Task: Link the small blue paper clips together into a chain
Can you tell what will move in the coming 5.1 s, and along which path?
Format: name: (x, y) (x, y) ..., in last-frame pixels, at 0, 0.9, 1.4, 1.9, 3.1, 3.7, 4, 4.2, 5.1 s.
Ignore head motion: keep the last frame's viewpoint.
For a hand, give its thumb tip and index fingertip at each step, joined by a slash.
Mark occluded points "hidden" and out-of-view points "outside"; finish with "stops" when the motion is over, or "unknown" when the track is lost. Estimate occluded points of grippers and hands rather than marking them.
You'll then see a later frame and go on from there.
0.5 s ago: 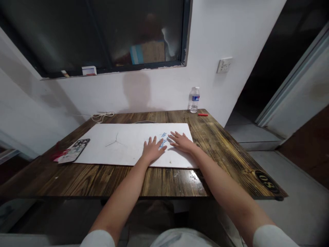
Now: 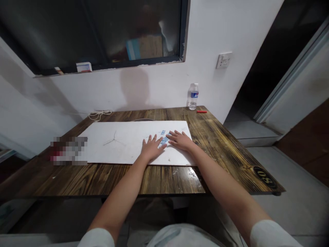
left hand: (167, 146)/(163, 138) (167, 147)/(163, 150) unknown
right hand: (169, 142)/(167, 136) (168, 141)/(165, 142) (168, 140)/(171, 144) unknown

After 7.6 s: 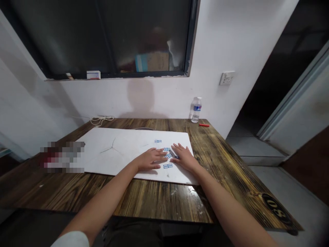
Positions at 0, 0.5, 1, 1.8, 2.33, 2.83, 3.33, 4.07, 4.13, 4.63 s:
left hand: (162, 168)/(169, 160) (163, 159)/(167, 153) (159, 153)/(161, 147) (159, 155)/(163, 150) (155, 148)/(154, 143) (159, 155)/(160, 152) (187, 210)/(187, 198) (196, 199)/(185, 194) (195, 202)/(185, 195) (191, 191)/(185, 188)
right hand: (171, 159)/(171, 146) (177, 154)/(175, 145) (171, 165)/(165, 162) (174, 157)/(170, 150) (177, 152)/(175, 147) (181, 145)/(180, 147) (181, 158)/(180, 157) stops

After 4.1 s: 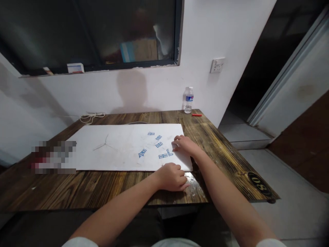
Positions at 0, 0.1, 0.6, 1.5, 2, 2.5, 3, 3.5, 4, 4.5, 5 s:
small blue patterned clip: hidden hidden hidden hidden hidden hidden hidden (173, 141) (172, 140) (163, 142) (158, 139)
left hand: (188, 185)/(179, 182) (187, 188)/(178, 183) (183, 178)/(177, 177) (151, 139)/(155, 143) (151, 140)/(156, 143) (151, 140)/(156, 144) (152, 140)/(156, 143) (153, 141)/(157, 144) (154, 141)/(157, 144) (157, 141)/(159, 145) (160, 142)/(159, 146)
right hand: (174, 150)/(174, 148) (174, 150)/(174, 148) (174, 148)/(175, 148) (174, 149)/(174, 146) (173, 148)/(174, 144) (172, 147)/(174, 144) (172, 145)/(173, 144) (171, 142)/(172, 138) (170, 139)/(170, 139) (164, 147)/(161, 141) (162, 149)/(158, 140)

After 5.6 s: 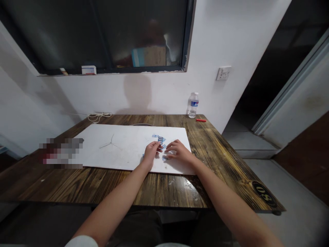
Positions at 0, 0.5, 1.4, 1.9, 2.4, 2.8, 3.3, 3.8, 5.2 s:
small blue patterned clip: (167, 158) (166, 159) (166, 159) (168, 155) (168, 143) (168, 142) (169, 143) (168, 144) hidden
small blue patterned clip: (161, 140) (161, 140) (162, 141) (163, 141) (166, 143) (166, 143) (168, 143) (167, 144) (164, 142)
left hand: (161, 142)/(160, 146) (161, 142)/(161, 146) (162, 143)/(162, 146) (163, 143)/(163, 146) (166, 145)/(165, 146) (166, 144)/(167, 146) (169, 147)/(169, 149) (170, 148)/(167, 149) (166, 145)/(164, 146)
right hand: (166, 156)/(165, 153) (167, 163)/(165, 157) (168, 160)/(167, 157) (168, 157)/(167, 157) (169, 144)/(171, 146) (169, 144)/(171, 146) (169, 144)/(170, 145) (168, 146)/(170, 147) (176, 158)/(173, 156)

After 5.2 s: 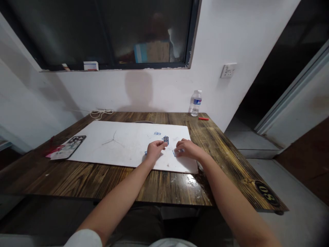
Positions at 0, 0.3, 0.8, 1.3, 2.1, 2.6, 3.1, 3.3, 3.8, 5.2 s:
small blue patterned clip: (166, 140) (166, 140) (166, 140) (167, 140) (170, 143) (172, 145) (171, 145) (170, 143) (170, 142) (167, 140)
left hand: (168, 143)/(166, 143) (168, 143)/(166, 143) (169, 143)/(166, 143) (169, 143)/(166, 144) (171, 147)/(170, 148) (174, 149)/(171, 150) (174, 147)/(171, 149) (172, 145)/(170, 147) (173, 146)/(171, 148) (168, 142)/(167, 144)
right hand: (178, 155)/(175, 154) (177, 150)/(176, 153) (176, 150)/(176, 152) (178, 152)/(177, 153) (175, 142)/(176, 144) (173, 142)/(175, 144) (173, 141)/(175, 140) (173, 141)/(173, 141) (172, 144)/(173, 145) (176, 147)/(174, 148)

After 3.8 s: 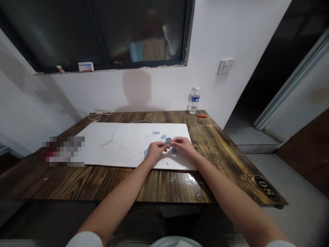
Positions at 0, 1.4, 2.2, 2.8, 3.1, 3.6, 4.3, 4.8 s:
small blue patterned clip: (174, 151) (174, 146) (169, 142) (169, 142) (168, 142) hidden hidden hidden
right hand: (170, 143)/(171, 144) (175, 145)/(173, 147) (171, 143)/(168, 143) (171, 144)/(166, 143) (172, 144)/(166, 144) (180, 140)/(180, 138) (177, 147)/(179, 145) (178, 145)/(178, 146)

